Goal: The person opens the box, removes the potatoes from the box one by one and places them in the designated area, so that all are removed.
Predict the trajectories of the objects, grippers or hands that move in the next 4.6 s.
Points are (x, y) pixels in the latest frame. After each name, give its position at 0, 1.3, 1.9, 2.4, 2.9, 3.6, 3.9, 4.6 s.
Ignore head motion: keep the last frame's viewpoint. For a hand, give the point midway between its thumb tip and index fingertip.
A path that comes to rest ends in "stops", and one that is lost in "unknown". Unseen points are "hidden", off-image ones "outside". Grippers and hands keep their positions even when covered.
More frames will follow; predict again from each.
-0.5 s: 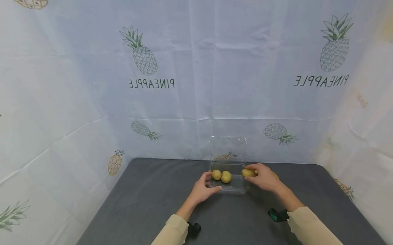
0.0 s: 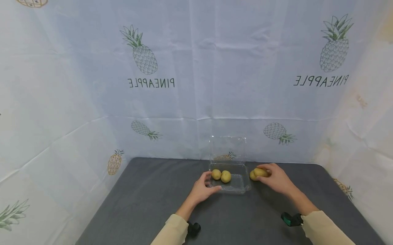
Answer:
oval yellow potato: (260, 173) (285, 176) (285, 178) hidden hidden (286, 179) stops
right hand: (258, 175) (285, 177) (285, 179) (277, 174) (260, 170) (240, 169) (234, 170) (225, 174)

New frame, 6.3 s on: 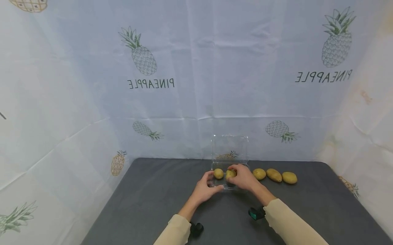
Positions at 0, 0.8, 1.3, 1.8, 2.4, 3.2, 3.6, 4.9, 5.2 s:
round yellow potato: (231, 176) (236, 175) (242, 177) (254, 179) (273, 175) (291, 173) (301, 173) (304, 182) (304, 183)
right hand: (228, 176) (233, 176) (239, 178) (252, 179) (272, 176) (290, 173) (300, 174) (306, 180) (304, 176)

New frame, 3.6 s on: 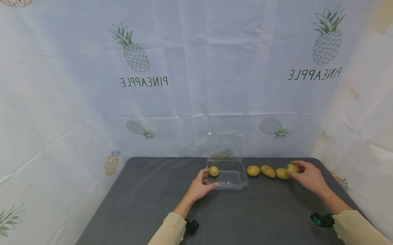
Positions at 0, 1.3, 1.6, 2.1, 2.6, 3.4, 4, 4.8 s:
round yellow potato: (294, 169) (297, 178) stops
right hand: (292, 170) (298, 176) (296, 172) (276, 169) (258, 170) (236, 169) (225, 168) (215, 170)

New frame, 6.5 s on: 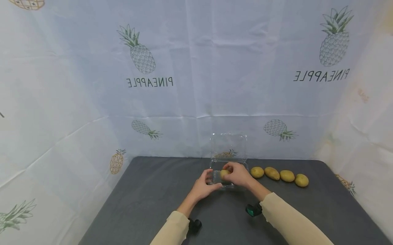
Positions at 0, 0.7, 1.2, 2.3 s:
small round yellow potato: (225, 175) (236, 176) (248, 175) (262, 184)
right hand: (223, 175) (235, 177) (249, 175) (262, 186)

